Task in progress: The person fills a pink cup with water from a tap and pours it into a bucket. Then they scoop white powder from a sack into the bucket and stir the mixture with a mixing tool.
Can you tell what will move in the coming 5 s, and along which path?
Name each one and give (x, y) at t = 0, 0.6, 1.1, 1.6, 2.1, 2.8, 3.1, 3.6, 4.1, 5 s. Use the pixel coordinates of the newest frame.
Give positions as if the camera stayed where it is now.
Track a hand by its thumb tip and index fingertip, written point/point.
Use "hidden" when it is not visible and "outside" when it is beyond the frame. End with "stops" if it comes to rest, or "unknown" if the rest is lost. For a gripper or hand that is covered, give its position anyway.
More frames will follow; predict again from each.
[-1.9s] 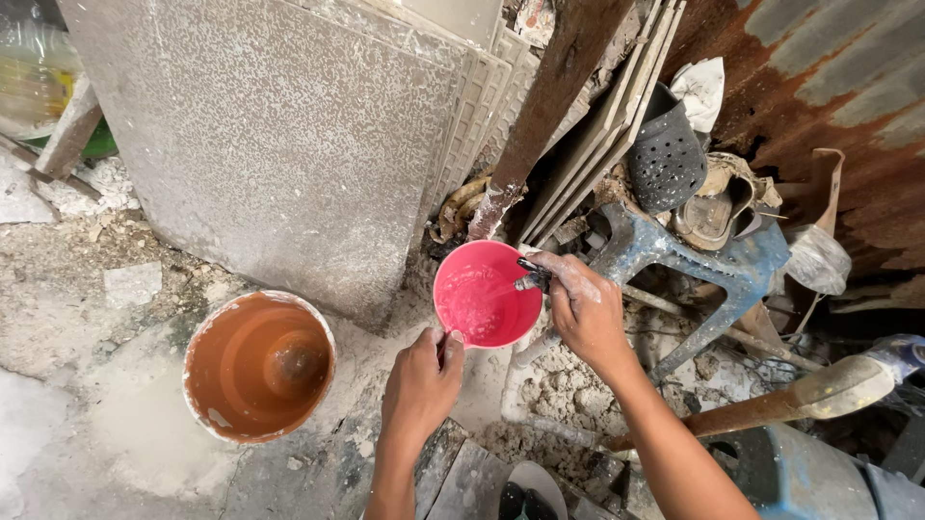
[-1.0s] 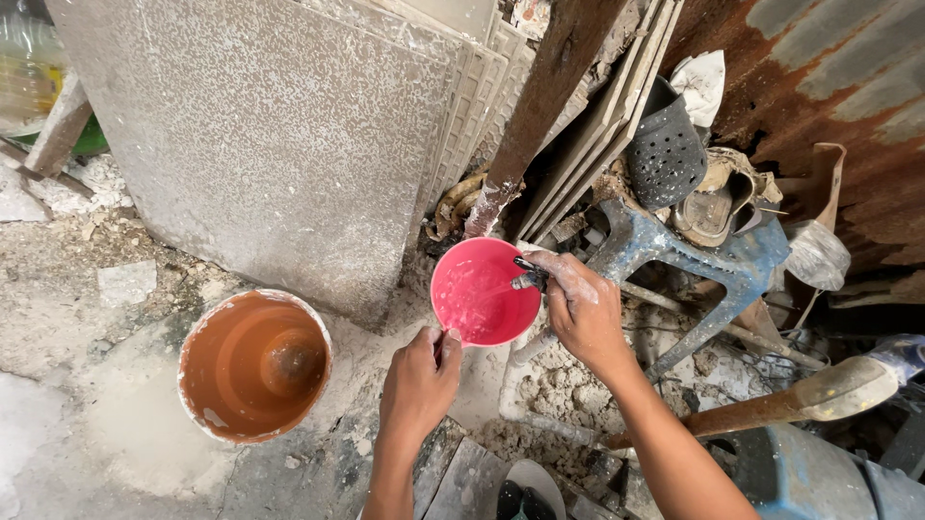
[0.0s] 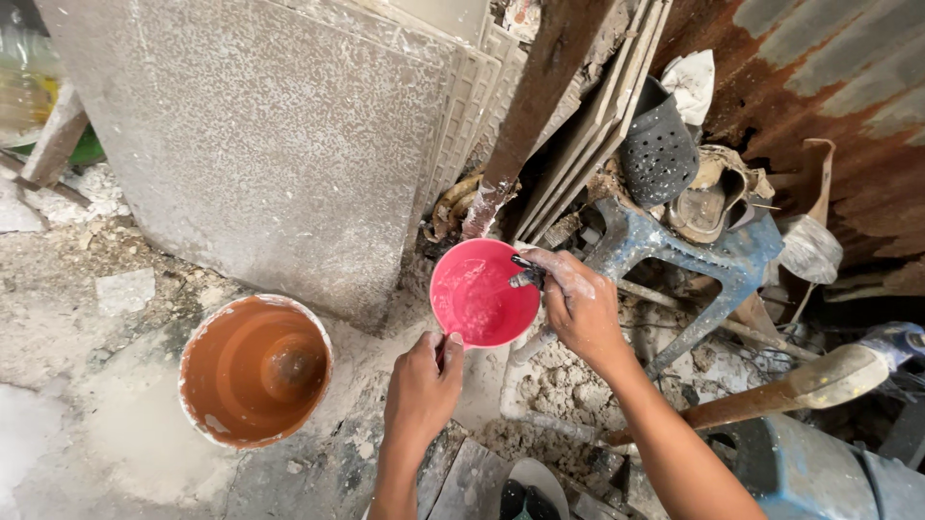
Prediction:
left hand: (455, 337)/(447, 356) (451, 339)/(448, 353) (452, 339)/(449, 356) (452, 339)/(447, 354) (453, 339)/(452, 356) (453, 336)/(449, 353) (452, 337)/(451, 355) (455, 335)/(450, 355) (456, 333)/(452, 357) (465, 339)/(467, 354)

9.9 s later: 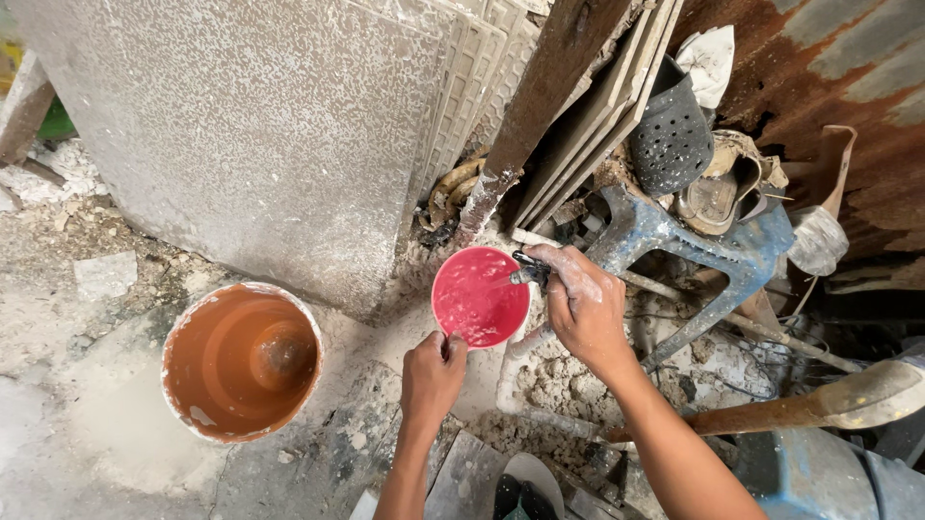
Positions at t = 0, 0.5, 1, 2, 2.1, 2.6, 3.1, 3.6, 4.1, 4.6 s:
pink plastic cup with handle: (480, 298) (481, 298) (479, 299) (350, 317) (314, 330) (239, 382) (201, 412) (151, 414) (215, 358) (447, 305)
left hand: (456, 337)/(456, 358) (458, 338)/(458, 359) (456, 339)/(451, 357) (337, 369)/(338, 386) (308, 383)/(310, 395) (265, 416)/(264, 433) (238, 439)/(233, 453) (218, 437)/(202, 448) (250, 410)/(239, 404) (421, 359)/(414, 364)
right hand: (562, 274)/(533, 251) (560, 274)/(534, 251) (561, 273)/(533, 251) (460, 367)/(454, 363) (401, 330)/(391, 337) (311, 353)/(320, 358) (312, 357)/(323, 367) (322, 353)/(320, 361) (392, 365)/(390, 351) (570, 312)/(558, 278)

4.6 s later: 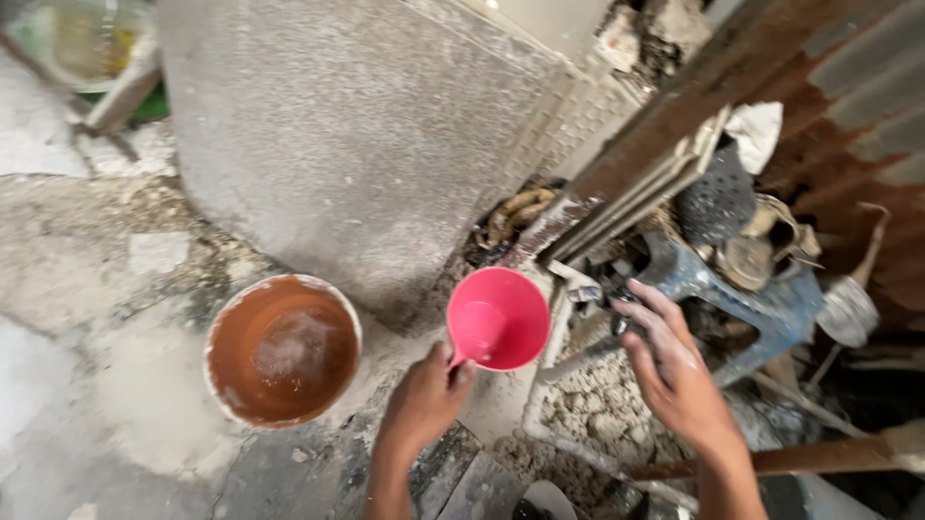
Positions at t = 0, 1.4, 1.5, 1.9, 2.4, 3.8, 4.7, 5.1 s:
pink plastic cup with handle: (497, 319) (536, 309) (535, 308) (528, 298) (525, 292) (540, 316) (520, 306) (517, 306)
left hand: (467, 367)/(457, 372) (522, 366)/(510, 370) (521, 366)/(509, 369) (512, 361)/(505, 366) (513, 359)/(505, 367) (519, 374)/(511, 378) (501, 362)/(499, 374) (494, 360)/(495, 365)
right hand: (629, 337)/(619, 304) (586, 282)/(587, 268) stops

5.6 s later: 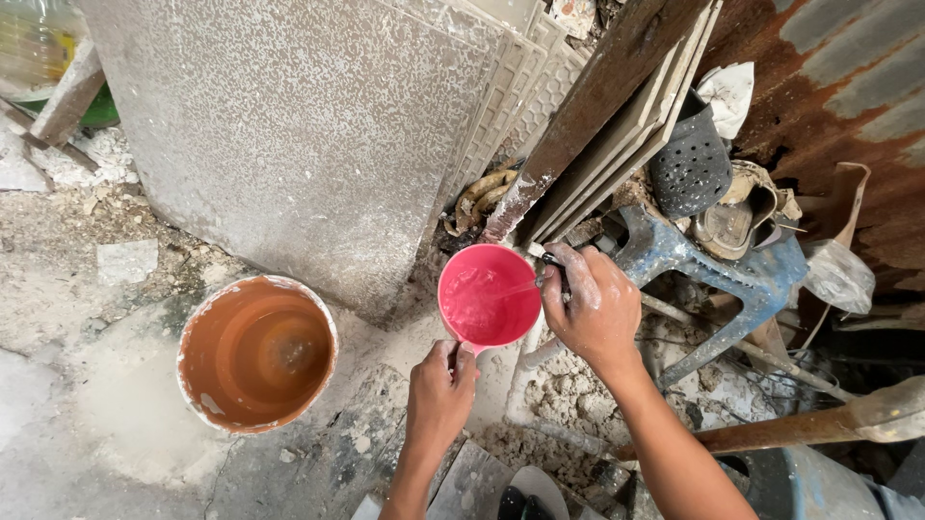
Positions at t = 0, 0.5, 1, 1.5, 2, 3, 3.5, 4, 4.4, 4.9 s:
pink plastic cup with handle: (488, 295) (488, 296) (486, 296) (487, 295) (482, 305) (477, 310) stops

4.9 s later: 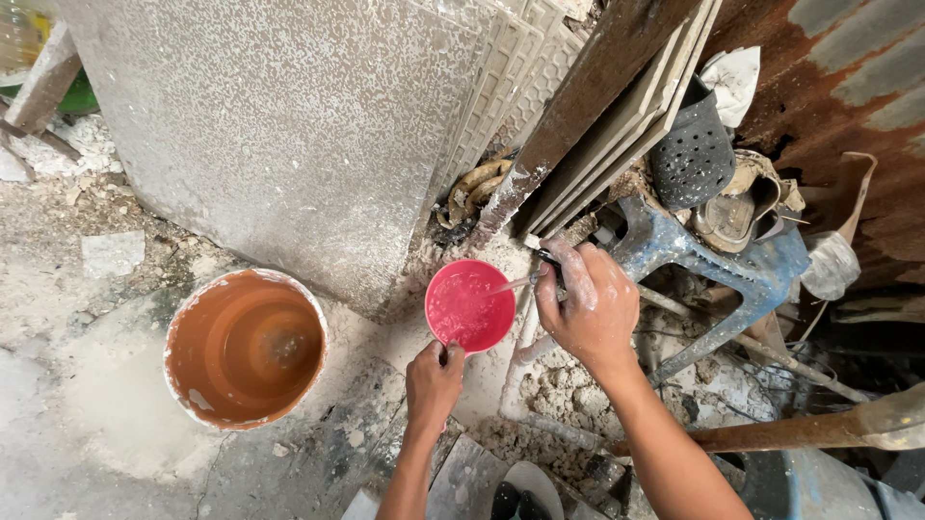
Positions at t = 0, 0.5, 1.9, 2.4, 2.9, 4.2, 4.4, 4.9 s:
right hand: (547, 266)/(550, 246) (546, 265)/(551, 246) (571, 255)/(563, 241) (574, 269)/(557, 245) (577, 271)/(558, 249) (587, 282)/(571, 301) (589, 291)/(570, 299) (552, 279)/(541, 261)

